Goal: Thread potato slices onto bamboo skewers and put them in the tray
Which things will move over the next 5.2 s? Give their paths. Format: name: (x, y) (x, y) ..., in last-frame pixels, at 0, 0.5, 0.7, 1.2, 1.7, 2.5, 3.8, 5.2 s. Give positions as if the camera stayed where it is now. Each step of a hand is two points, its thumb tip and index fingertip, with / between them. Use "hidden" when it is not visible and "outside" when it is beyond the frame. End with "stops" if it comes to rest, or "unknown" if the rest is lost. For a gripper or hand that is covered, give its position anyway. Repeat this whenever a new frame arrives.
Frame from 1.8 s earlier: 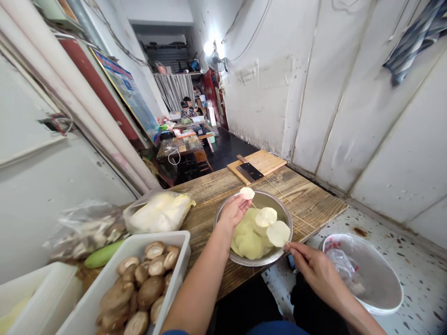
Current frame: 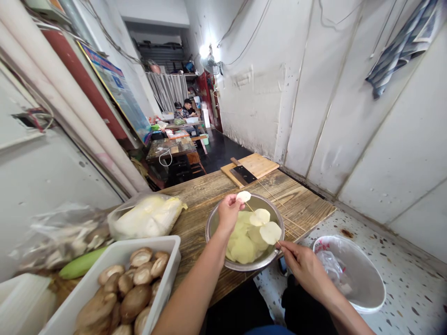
bamboo skewer with potato slices: (265, 225) (265, 224) (267, 224) (268, 224) (266, 224) (264, 222) (256, 209) (256, 214)
small potato slice: (243, 196) (243, 196) (243, 196) (243, 198) (242, 198) (244, 200) (234, 197) (244, 206)
left hand: (243, 198)/(240, 197) (242, 200)/(241, 198) (244, 200)/(242, 198) (247, 202)/(246, 200) (247, 201)/(246, 199) (246, 198)/(242, 195) (233, 193)/(231, 195) (241, 202)/(242, 202)
right hand: (282, 246)/(273, 248) (282, 246)/(273, 250) (284, 247)/(273, 246) (285, 247)/(275, 248) (285, 247)/(275, 245) (283, 245)/(272, 240) (270, 212)/(273, 211) (251, 211)/(249, 214)

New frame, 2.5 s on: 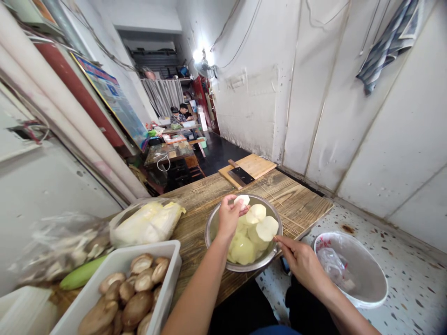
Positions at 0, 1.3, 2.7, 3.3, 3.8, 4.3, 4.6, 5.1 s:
bamboo skewer with potato slices: (262, 221) (254, 210) (254, 214) (251, 214) (262, 225) (260, 225) (257, 222) (255, 215)
small potato slice: (242, 201) (231, 198) (242, 207) (238, 205) (242, 205) (241, 205) (241, 204) (242, 194)
left hand: (244, 199)/(240, 196) (231, 195)/(229, 197) (239, 203)/(240, 203) (236, 201)/(237, 203) (238, 203)/(240, 202) (238, 204)/(240, 202) (237, 202)/(241, 201) (252, 209)/(255, 207)
right hand: (281, 244)/(271, 239) (267, 211)/(271, 211) (249, 211)/(247, 215) (250, 209)/(251, 207) (281, 244)/(281, 257) (273, 246)/(274, 259) (269, 244)/(270, 255) (262, 237)/(262, 244)

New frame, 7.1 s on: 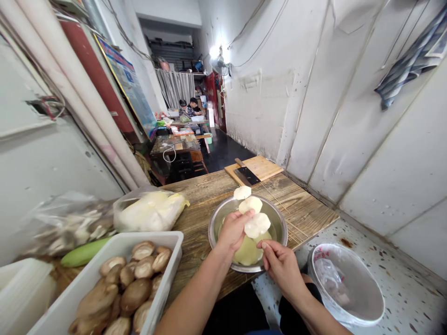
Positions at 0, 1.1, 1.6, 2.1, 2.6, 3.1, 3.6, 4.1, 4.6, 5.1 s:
bamboo skewer with potato slices: (254, 216) (256, 208) (255, 208) (255, 208) (248, 215) (253, 227) (248, 228) (252, 231) (253, 239) (250, 240)
small potato slice: (242, 193) (246, 185) (246, 189) (247, 188) (237, 194) (249, 199) (248, 200) (247, 203) (246, 211) (245, 212)
left hand: (257, 210)/(256, 208) (272, 223)/(277, 229) (266, 217)/(268, 231) (262, 213)/(269, 224) (252, 205)/(248, 202) (260, 215)/(256, 208) (258, 217)/(255, 209) (256, 213)/(252, 206) (251, 216)/(248, 209) (246, 210)/(246, 208)
right hand: (261, 242)/(257, 249) (264, 234)/(266, 252) (262, 233)/(266, 253) (261, 235)/(260, 247) (256, 246)/(252, 258) (257, 202)/(252, 209) (253, 204)/(252, 209) (251, 208)/(252, 214) (247, 220)/(245, 217) (245, 220)/(243, 223)

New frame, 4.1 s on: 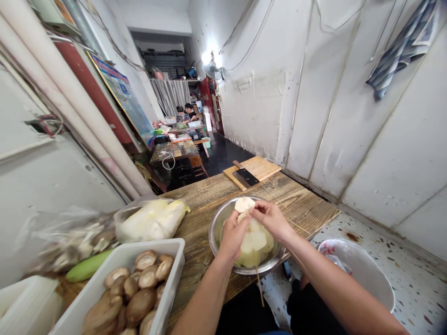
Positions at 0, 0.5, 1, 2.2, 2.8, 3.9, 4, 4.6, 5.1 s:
bamboo skewer with potato slices: (251, 233) (253, 241) (250, 242) (258, 221) (255, 215) (257, 212) (257, 212) (253, 220) (254, 223)
small potato slice: (244, 205) (245, 213) (243, 214) (243, 200) (244, 194) (249, 190) (248, 191) (243, 197) (237, 201)
left hand: (254, 214)/(250, 207) (249, 218)/(246, 211) (244, 212)/(245, 210) (248, 208)/(247, 201) (247, 214)/(255, 209) (264, 226)/(269, 226) (265, 226)/(268, 225) (233, 213)/(247, 210) (248, 219)/(250, 212)
right hand: (249, 210)/(251, 215) (246, 222)/(243, 219) (244, 222)/(242, 225) (271, 258)/(265, 252) (278, 243)/(272, 250) (271, 244)/(265, 246) (269, 246)/(264, 246) (269, 245)/(265, 252) (272, 248)/(265, 243)

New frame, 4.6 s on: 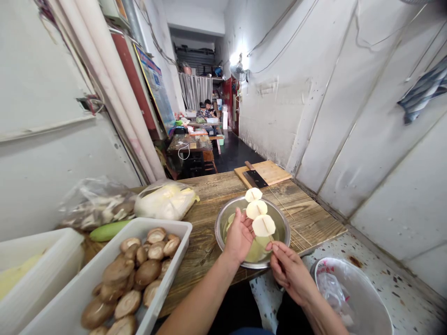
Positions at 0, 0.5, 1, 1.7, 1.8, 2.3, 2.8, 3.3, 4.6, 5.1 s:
bamboo skewer with potato slices: (260, 218) (260, 221) (260, 224) (258, 225) (258, 225) (257, 227) (261, 220) (246, 204) hidden hidden
small potato slice: (254, 195) (248, 198) (248, 200) (246, 204) (246, 205) (246, 205) (252, 199) (238, 183) hidden hidden
left hand: (243, 208)/(255, 209) (256, 216)/(258, 211) (249, 211)/(255, 213) (253, 219)/(254, 211) (252, 219)/(253, 211) (247, 211)/(248, 206) (253, 217)/(258, 215) (252, 223)/(254, 222) unknown
right hand: (272, 244)/(267, 250) (274, 247)/(267, 242) (271, 249)/(263, 247) (270, 249)/(262, 252) (271, 249)/(263, 252) (270, 250)/(263, 254) (270, 244)/(263, 245) (256, 243)/(251, 249) (169, 286)/(150, 281) (285, 228)/(286, 224)

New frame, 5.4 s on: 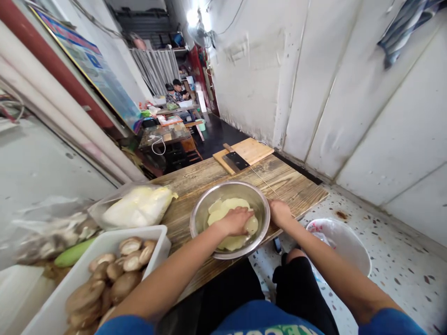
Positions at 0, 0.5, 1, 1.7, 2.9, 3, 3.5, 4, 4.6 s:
bamboo skewer: hidden (269, 180) (245, 224) (245, 229) (239, 227) stops
large potato slice: hidden (239, 205) (222, 194) stops
left hand: (249, 235)/(256, 217) (240, 206)/(238, 205) (224, 196)/(223, 192) (221, 196)/(222, 195) stops
right hand: (265, 206)/(265, 202) (281, 197)/(278, 191) (264, 251)/(254, 240) (256, 247)/(247, 241) (251, 246)/(246, 241) (252, 246)/(246, 241) (252, 244)/(245, 238) (252, 245)/(245, 240) (249, 244)/(242, 241)

